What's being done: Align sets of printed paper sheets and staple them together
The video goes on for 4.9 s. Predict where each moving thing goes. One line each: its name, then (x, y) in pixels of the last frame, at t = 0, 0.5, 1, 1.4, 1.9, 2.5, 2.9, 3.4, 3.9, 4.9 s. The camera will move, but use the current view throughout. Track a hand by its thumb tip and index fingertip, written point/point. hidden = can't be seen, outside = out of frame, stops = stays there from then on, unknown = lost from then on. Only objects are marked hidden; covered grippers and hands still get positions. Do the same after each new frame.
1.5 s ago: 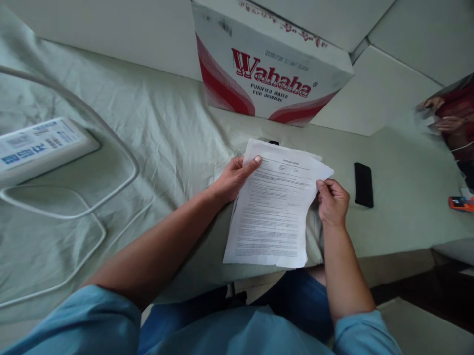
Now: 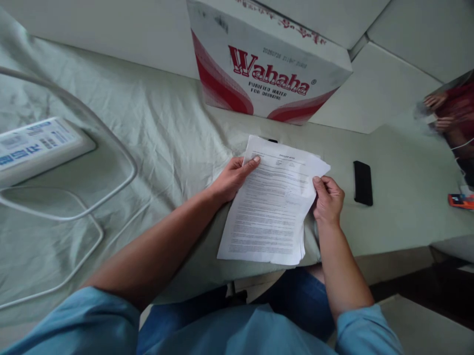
stack of printed paper sheets: (270, 203) (274, 201) (285, 223) (276, 230) (273, 237) (275, 233) (270, 227) (269, 226) (271, 227) (284, 218)
black stapler: (273, 141) (273, 141) (273, 141) (273, 141) (273, 141) (273, 141) (273, 141) (275, 158) (275, 160) (279, 154)
left hand: (262, 156)/(263, 175) (260, 154)/(261, 173) (266, 164)/(265, 162) (259, 173)/(261, 179) (257, 177)/(262, 177) (253, 175)/(256, 177) (246, 164)/(253, 163) (250, 173)/(274, 167) (253, 174)/(277, 170) (261, 176)/(259, 170)
right hand: (314, 177)/(316, 181) (321, 179)/(314, 180) (315, 186)/(316, 198) (306, 190)/(309, 201) (302, 190)/(306, 199) (301, 184)/(309, 195) (303, 181)/(306, 191) (303, 181)/(306, 192) (303, 181)/(306, 192) (321, 178)/(320, 190)

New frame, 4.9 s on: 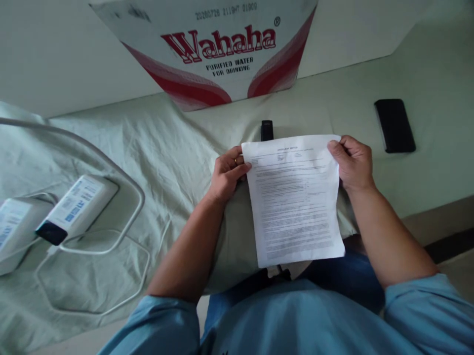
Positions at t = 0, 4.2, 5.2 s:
stack of printed paper sheets: (295, 199) (290, 161) (288, 179)
left hand: (255, 164)/(254, 158) (224, 132)/(239, 128) (233, 143)/(243, 148)
right hand: (328, 142)/(333, 155) (315, 149)/(324, 161) (316, 155)/(318, 165)

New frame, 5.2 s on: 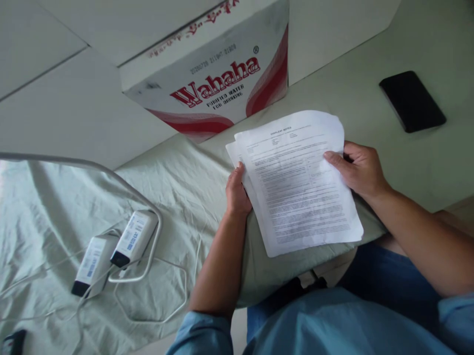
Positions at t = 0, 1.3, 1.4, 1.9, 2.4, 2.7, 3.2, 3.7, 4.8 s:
stack of printed paper sheets: (299, 183) (296, 187) (296, 187) (295, 188) (298, 195) (307, 207) (312, 220) (314, 224) (311, 220)
black stapler: hidden hidden hidden hidden (266, 138) (266, 138) (266, 138) (266, 138) (273, 150)
left hand: (240, 161)/(251, 162) (238, 161)/(252, 166) (238, 161)/(252, 166) (245, 162)/(251, 165) (250, 166)/(257, 173) (245, 163)/(255, 168) (265, 169)/(267, 171) (267, 174)/(268, 173) (257, 180)/(278, 161)
right hand: (322, 155)/(328, 164) (320, 157)/(334, 168) (319, 158)/(333, 168) (315, 162)/(330, 172) (330, 149)/(327, 154) (324, 156)/(335, 171) (323, 161)/(338, 173) (324, 167)/(340, 175) (322, 162)/(333, 171)

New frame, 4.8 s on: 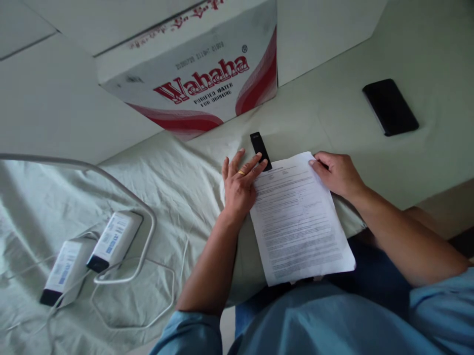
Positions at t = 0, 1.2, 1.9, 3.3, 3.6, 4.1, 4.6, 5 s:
stack of printed paper sheets: (298, 219) (294, 205) (298, 198) (294, 197) stops
black stapler: (260, 151) (256, 142) stops
left hand: (247, 180)/(267, 161) (251, 168)/(237, 179) (225, 160)/(231, 181) (239, 166)/(247, 177) (236, 165)/(244, 177) (232, 165)/(240, 183) (230, 165)/(240, 183) (230, 164)/(235, 184)
right hand: (310, 163)/(319, 172) (311, 154)/(315, 152) (323, 146)/(324, 151) (315, 146)/(314, 141) (312, 148)/(310, 143) (310, 149)/(308, 147) (309, 149)/(309, 150) (312, 145)/(315, 148)

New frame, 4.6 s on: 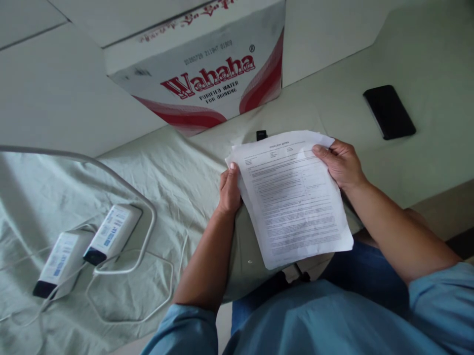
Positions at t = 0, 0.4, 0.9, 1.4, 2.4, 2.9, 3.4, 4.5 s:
stack of printed paper sheets: (292, 197) (292, 196) (294, 198) (292, 202) (292, 202) (291, 204) (290, 212) (290, 225)
black stapler: (261, 135) (261, 135) (261, 135) (261, 135) (261, 135) (261, 135) (261, 135) (258, 145)
left hand: (233, 161)/(241, 180) (232, 160)/(236, 180) (233, 162)/(238, 182) (235, 162)/(239, 182) (238, 162)/(239, 180) (242, 164)/(243, 183) (251, 164)/(244, 185) (260, 169)/(257, 164)
right hand: (311, 148)/(310, 150) (314, 145)/(316, 148) (314, 146)/(317, 149) (306, 153)/(309, 159) (303, 153)/(306, 160) (313, 139)/(314, 144) (307, 150)/(300, 139) (298, 162)/(300, 170)

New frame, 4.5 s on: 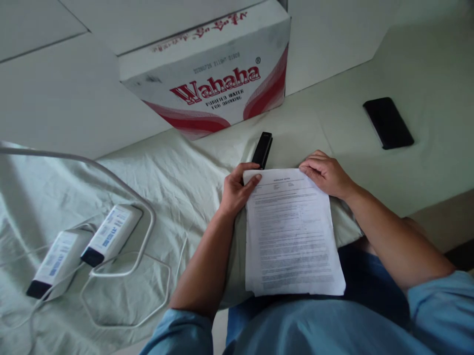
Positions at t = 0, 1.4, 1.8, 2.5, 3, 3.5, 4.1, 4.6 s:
stack of printed paper sheets: (290, 231) (289, 226) (299, 226) (296, 223) (292, 225) (292, 223) (298, 232) (291, 213)
left hand: (262, 175)/(259, 169) (249, 170)/(255, 164) (256, 174)/(261, 172) (248, 172)/(253, 172) (245, 173)/(249, 172) (244, 174)/(264, 156) (246, 162)/(253, 166) (254, 174)/(244, 183)
right hand: (299, 169)/(301, 177) (303, 168)/(300, 172) (309, 166)/(307, 167) (308, 163)/(306, 166) (305, 164)/(302, 167) (306, 162)/(303, 165) (299, 172)/(299, 176) (312, 153)/(314, 154)

